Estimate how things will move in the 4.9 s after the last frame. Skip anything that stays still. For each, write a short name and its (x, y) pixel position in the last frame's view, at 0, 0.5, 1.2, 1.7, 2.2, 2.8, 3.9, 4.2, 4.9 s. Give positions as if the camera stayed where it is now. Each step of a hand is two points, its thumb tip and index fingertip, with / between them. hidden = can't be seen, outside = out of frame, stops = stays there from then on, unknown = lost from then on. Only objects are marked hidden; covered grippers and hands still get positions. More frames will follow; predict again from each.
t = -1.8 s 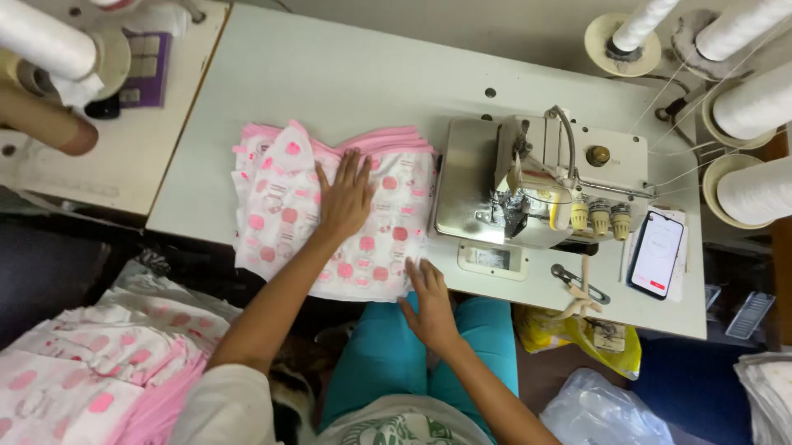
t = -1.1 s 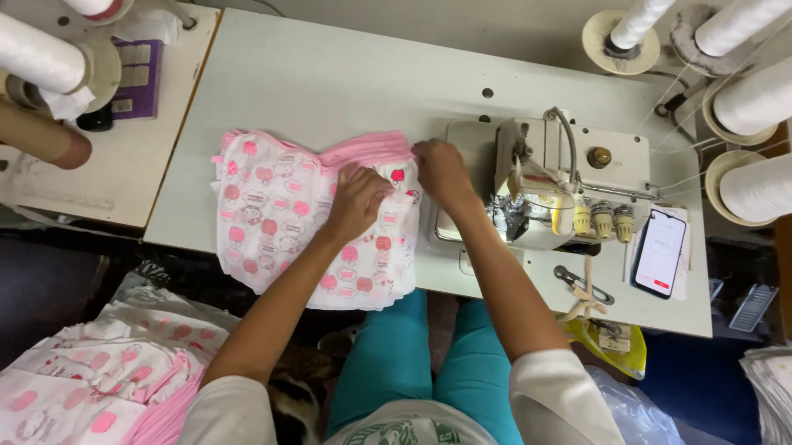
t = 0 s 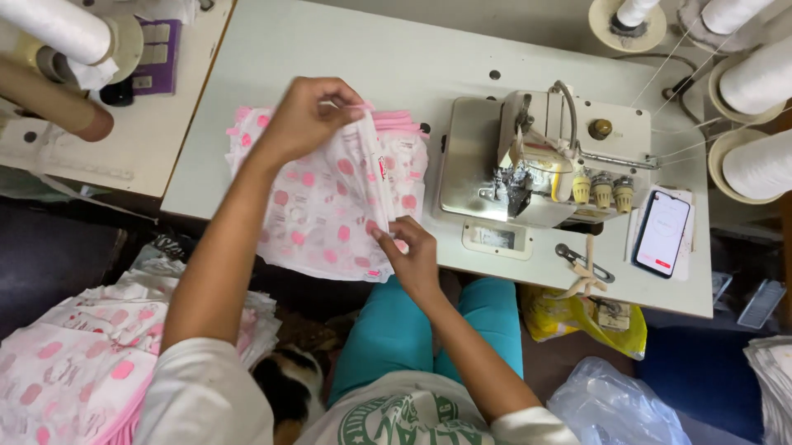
pink-trimmed printed fabric piece: (334, 204) (421, 303) (433, 262) (405, 236) (419, 238) (425, 217) (426, 176) (419, 161) (417, 159)
left hand: (365, 112)/(363, 111) (357, 232)/(349, 220) (482, 169)/(483, 158) (486, 212)/(491, 200) (490, 207)/(495, 186) (386, 202)/(386, 179) (488, 183)/(485, 152) (485, 163)/(484, 129) (416, 206)/(434, 238)
right hand: (375, 231)/(381, 242) (516, 322)/(517, 316) (489, 277)/(500, 266) (485, 252)/(484, 251) (508, 251)/(502, 251) (476, 257)/(471, 261) (490, 244)/(482, 249) (492, 226)/(483, 236) (584, 302)/(571, 312)

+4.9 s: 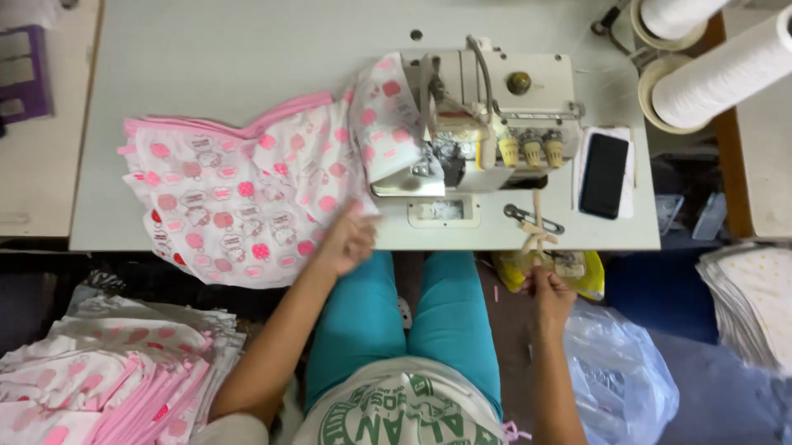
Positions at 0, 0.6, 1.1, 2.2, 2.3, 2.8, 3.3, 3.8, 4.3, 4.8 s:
pink-trimmed printed fabric piece: (346, 142) (357, 85) stops
pink-trimmed printed fabric piece: (223, 198) (178, 110) (193, 111) (205, 99) (206, 93) (239, 263) (208, 241) (256, 223) (268, 216) (206, 316)
left hand: (352, 194)/(379, 224) (277, 84)/(264, 60) (282, 150)/(287, 130) (186, 82)/(157, 81) (178, 81)/(161, 74) (241, 243)/(252, 235) (301, 259)/(303, 249) (316, 135)/(312, 130) (326, 149)/(321, 140) (133, 276)/(131, 273)
right hand: (535, 262)/(525, 275) (597, 186)/(607, 181) (573, 228)/(570, 222) (342, 170)/(332, 165) (334, 168)/(323, 163) (321, 203)/(320, 200) (339, 238)/(335, 231) (309, 234)/(308, 234) (313, 228)/(321, 238) (318, 316)/(319, 308)

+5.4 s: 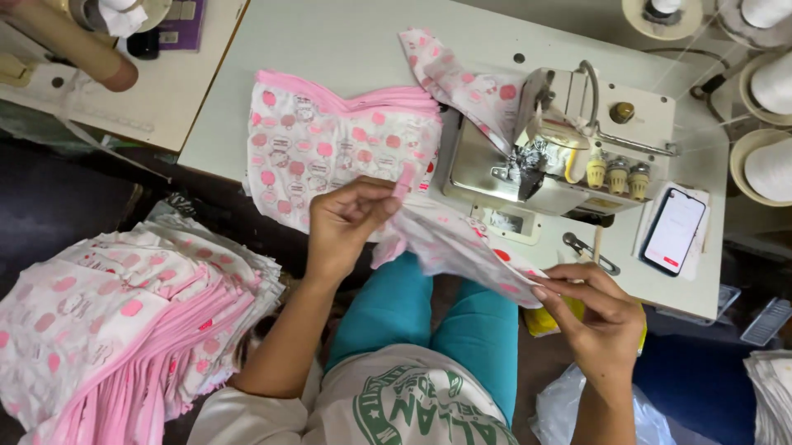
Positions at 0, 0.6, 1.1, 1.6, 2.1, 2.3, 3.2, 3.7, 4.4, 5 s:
pink-trimmed printed fabric piece: (468, 90) (468, 90) (468, 90) (468, 90) (468, 90) (468, 90) (468, 90) (468, 90) (468, 90) (497, 42)
pink-trimmed printed fabric piece: (458, 247) (478, 246) (439, 206) (417, 208) (448, 204) (456, 196) (421, 158) (429, 135) (425, 133) (458, 70)
left hand: (396, 205)/(392, 195) (466, 134)/(458, 136) (506, 152)/(508, 143) (515, 190)/(519, 173) (494, 165)/(500, 153) (484, 148)/(479, 122) (498, 165)/(502, 131) (504, 127)/(505, 93) (432, 181)/(455, 223) (470, 42)/outside
right hand: (538, 289)/(540, 279) (532, 307)/(543, 308) (494, 211)/(503, 208) (509, 227)/(509, 226) (503, 223)/(502, 224) (501, 204)/(499, 210) (507, 209)/(500, 214) (508, 193)/(502, 209) (548, 262)/(535, 279) (651, 265)/(675, 255)

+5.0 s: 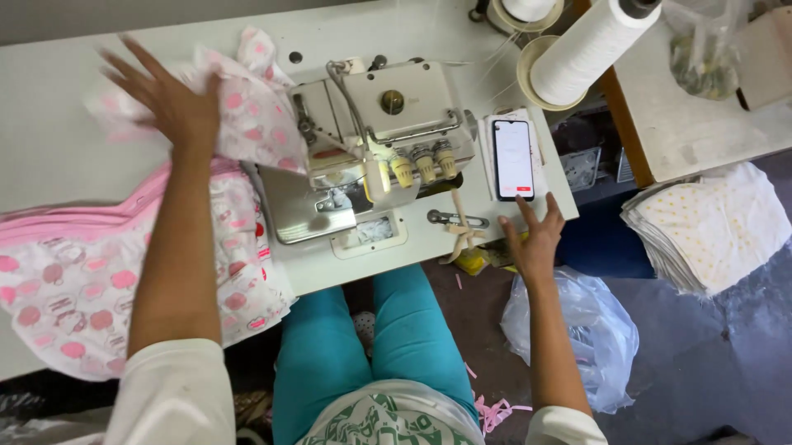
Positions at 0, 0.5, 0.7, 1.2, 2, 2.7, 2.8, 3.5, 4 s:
stack of pink printed fabric pieces: (124, 272) (124, 272) (124, 272) (126, 330) (322, 389) (316, 377) stops
pink-trimmed printed fabric piece: (254, 59) (189, 60) (184, 72) stops
pink-trimmed printed fabric piece: (118, 278) (118, 278) (118, 278) (120, 342) (322, 392) (320, 373) (320, 373) (315, 366) (313, 371)
left hand: (221, 77)/(143, 51) (131, 93)/(128, 103) (172, 212)/(150, 186) (86, 342)/(82, 339) (272, 387)/(232, 356) (304, 333)/(306, 321) (312, 325)/(316, 318) (353, 294)/(352, 285) (352, 348)/(354, 348)
right hand: (505, 217)/(519, 198) (482, 218)/(504, 193) (413, 257)/(415, 240) (209, 324)/(237, 271) (438, 321)/(431, 307) (513, 185)/(525, 165) (506, 173)/(522, 146) (393, 315)/(385, 311) (362, 285)/(361, 277)

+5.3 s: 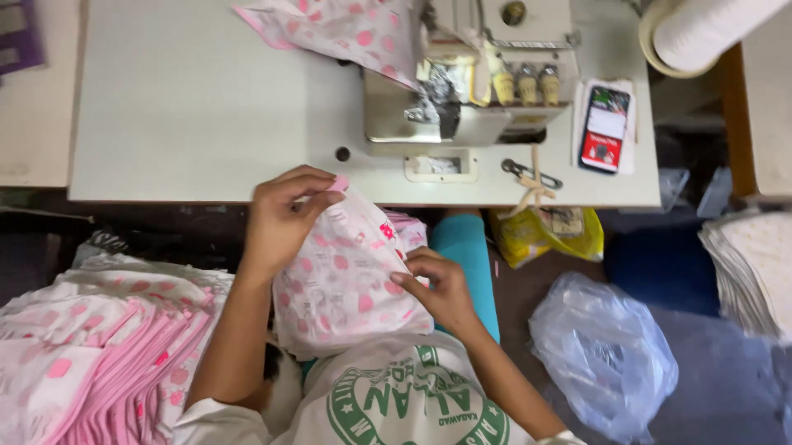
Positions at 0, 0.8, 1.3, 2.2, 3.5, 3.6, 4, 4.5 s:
pink-trimmed printed fabric piece: (350, 266) (316, 207) (370, 152) (379, 130) (351, 57) (349, 30) (358, 39) outside
left hand: (345, 193)/(339, 187) (301, 156)/(288, 148) (414, 106)/(410, 96) (376, 104)/(360, 83) (411, 72)/(401, 34) (406, 48)/(397, 14) (350, 45)/(338, 36) outside
right hand: (391, 276)/(396, 273) (435, 256)/(451, 254) (425, 166)/(435, 156) (421, 148)/(420, 161) (427, 144)/(428, 157) (429, 133)/(435, 157) (480, 144)/(477, 155) (596, 106)/(619, 93)

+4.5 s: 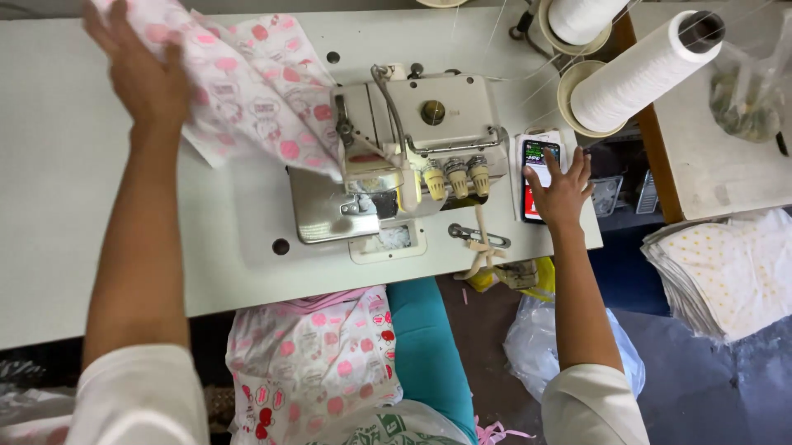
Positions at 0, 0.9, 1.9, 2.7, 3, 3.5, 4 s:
pink-trimmed printed fabric piece: (241, 93) (214, 272) stops
pink-trimmed printed fabric piece: (316, 358) (315, 371) (314, 366) (328, 369) (322, 366) (324, 418) (310, 371)
left hand: (177, 53)/(141, 23) (325, 322)/(328, 321) (341, 411)/(335, 405) (353, 311)/(354, 305) (353, 298)/(350, 296) outside outside
right hand: (526, 170)/(545, 151) outside (372, 297)/(371, 289) (369, 326)/(372, 321) (359, 382)/(370, 366) (352, 415)/(349, 403) (324, 378)/(339, 374)

